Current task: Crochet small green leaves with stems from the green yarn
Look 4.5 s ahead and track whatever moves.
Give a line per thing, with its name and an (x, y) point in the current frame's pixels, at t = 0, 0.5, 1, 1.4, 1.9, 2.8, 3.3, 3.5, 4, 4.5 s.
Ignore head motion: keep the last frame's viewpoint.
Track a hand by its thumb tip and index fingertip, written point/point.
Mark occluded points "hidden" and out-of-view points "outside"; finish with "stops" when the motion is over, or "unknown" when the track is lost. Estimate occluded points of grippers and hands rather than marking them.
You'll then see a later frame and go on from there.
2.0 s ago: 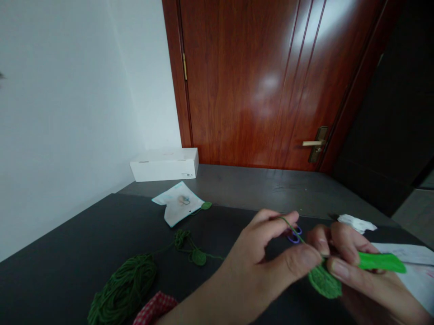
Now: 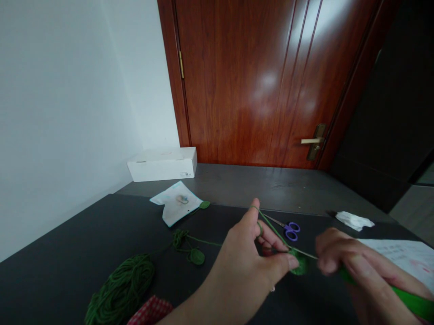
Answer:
green-handled crochet hook: (383, 291) (389, 302) (395, 314) (385, 271) (368, 263) (366, 262) (365, 247) (381, 252) (396, 304) (387, 317)
green crocheted leaf with working yarn: (298, 263) (300, 284) (311, 312) (310, 289) (307, 278) (309, 281) (315, 287) (313, 289) (304, 278) (300, 270)
left hand: (301, 260)/(270, 206) (312, 284)/(298, 242) (320, 317)/(319, 255) (318, 289)/(297, 229) (314, 284)/(288, 221) (316, 292)/(284, 216) (322, 299)/(288, 222) (326, 300)/(287, 222) (310, 287)/(280, 215) (307, 278)/(277, 216)

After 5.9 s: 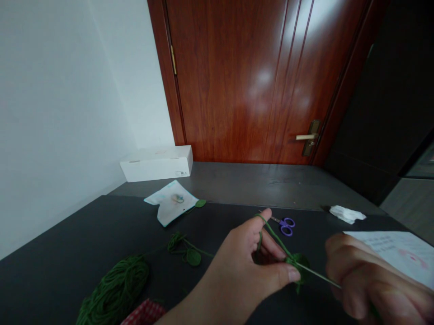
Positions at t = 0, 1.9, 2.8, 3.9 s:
green crocheted leaf with working yarn: (298, 269) (294, 285) (290, 267) (287, 263)
left hand: (304, 277)/(293, 253) (303, 294)/(298, 249) (292, 268)/(273, 207) (288, 262)/(255, 197)

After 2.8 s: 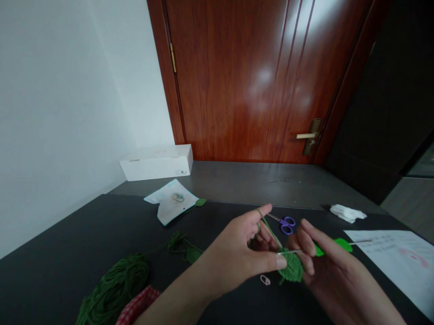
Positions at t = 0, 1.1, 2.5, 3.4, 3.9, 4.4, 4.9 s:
green-handled crochet hook: (331, 246) (338, 249) (365, 243) (360, 254) (376, 260) (365, 257) (363, 263)
green crocheted leaf with working yarn: (291, 267) (288, 262) (330, 288) (336, 311) (335, 310) (332, 307) (305, 285)
left hand: (294, 268)/(274, 206) (290, 262)/(256, 196) (238, 219)/(243, 207) (267, 259)/(276, 194) outside/(306, 217) unknown
right hand: (305, 223)/(310, 256) (309, 225)/(313, 260) (326, 276)/(346, 275) (337, 300)/(358, 297) (355, 316)/(373, 297) (340, 304)/(359, 290) (305, 272)/(329, 276)

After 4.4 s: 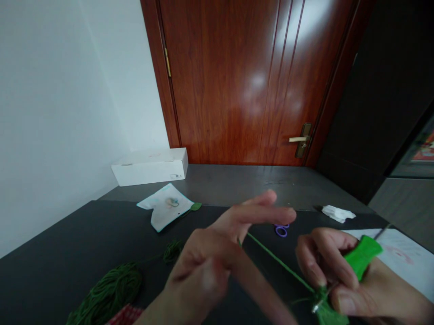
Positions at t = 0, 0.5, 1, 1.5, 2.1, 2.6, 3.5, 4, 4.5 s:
green-handled crochet hook: (358, 260) (357, 267) (385, 283) (360, 258) (392, 316) (389, 304) (331, 320) hidden hidden
green crocheted leaf with working yarn: (330, 312) (304, 291) (300, 290) (298, 298) (297, 314) (294, 316) (294, 317) (293, 322) (291, 324)
right hand: (338, 309)/(354, 293) (303, 277)/(326, 280) (340, 269)/(325, 290) (318, 235)/(324, 281) outside (352, 293)/outside outside unknown

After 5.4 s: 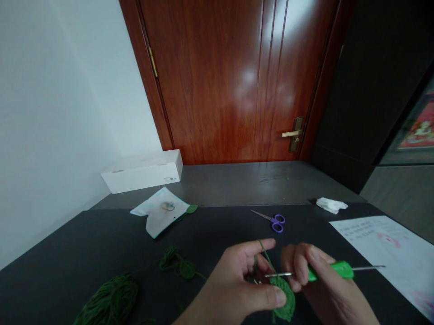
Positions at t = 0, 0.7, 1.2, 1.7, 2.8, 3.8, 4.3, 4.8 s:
green-handled crochet hook: (330, 272) (309, 301) (311, 299) (305, 295) (312, 290) (311, 293) stops
green crocheted leaf with working yarn: (283, 300) (275, 319) (275, 318) outside (283, 315) outside outside outside
left hand: (290, 305)/(275, 245) outside/(251, 255) (268, 310)/(246, 251) (251, 271)/(249, 250) (200, 259)/(202, 249) (218, 272)/(228, 239) (267, 312)/(264, 260) (215, 257)/(230, 236)
right hand: (310, 248)/(305, 288) (277, 311)/(292, 315) (277, 308)/(294, 314) (281, 311)/(297, 312) (287, 307)/(302, 305) (284, 313)/(300, 310) (289, 318)/(302, 312) (288, 319)/(300, 312)

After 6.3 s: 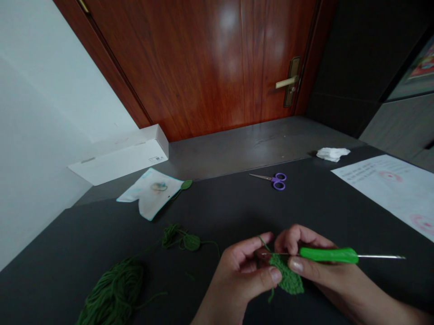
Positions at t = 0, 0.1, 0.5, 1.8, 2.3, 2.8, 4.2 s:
green-handled crochet hook: (328, 255) (328, 256) (326, 258) (330, 251) (331, 259) (289, 273) (336, 258)
green crocheted leaf with working yarn: (288, 276) (287, 277) (284, 278) (287, 278) (286, 276) (286, 281) (288, 286)
left hand: (284, 276)/(272, 237) (283, 274)/(272, 237) (279, 262)/(268, 234) (281, 266)/(268, 232) (280, 262)/(264, 229) (290, 279)/(277, 241) (289, 280)/(273, 235)
right hand: (291, 260)/(297, 260) (290, 268)/(298, 261) (285, 270)/(296, 266) (299, 230)/(295, 258) (301, 244)/(296, 263) (288, 308)/(289, 304) (305, 244)/(307, 272)

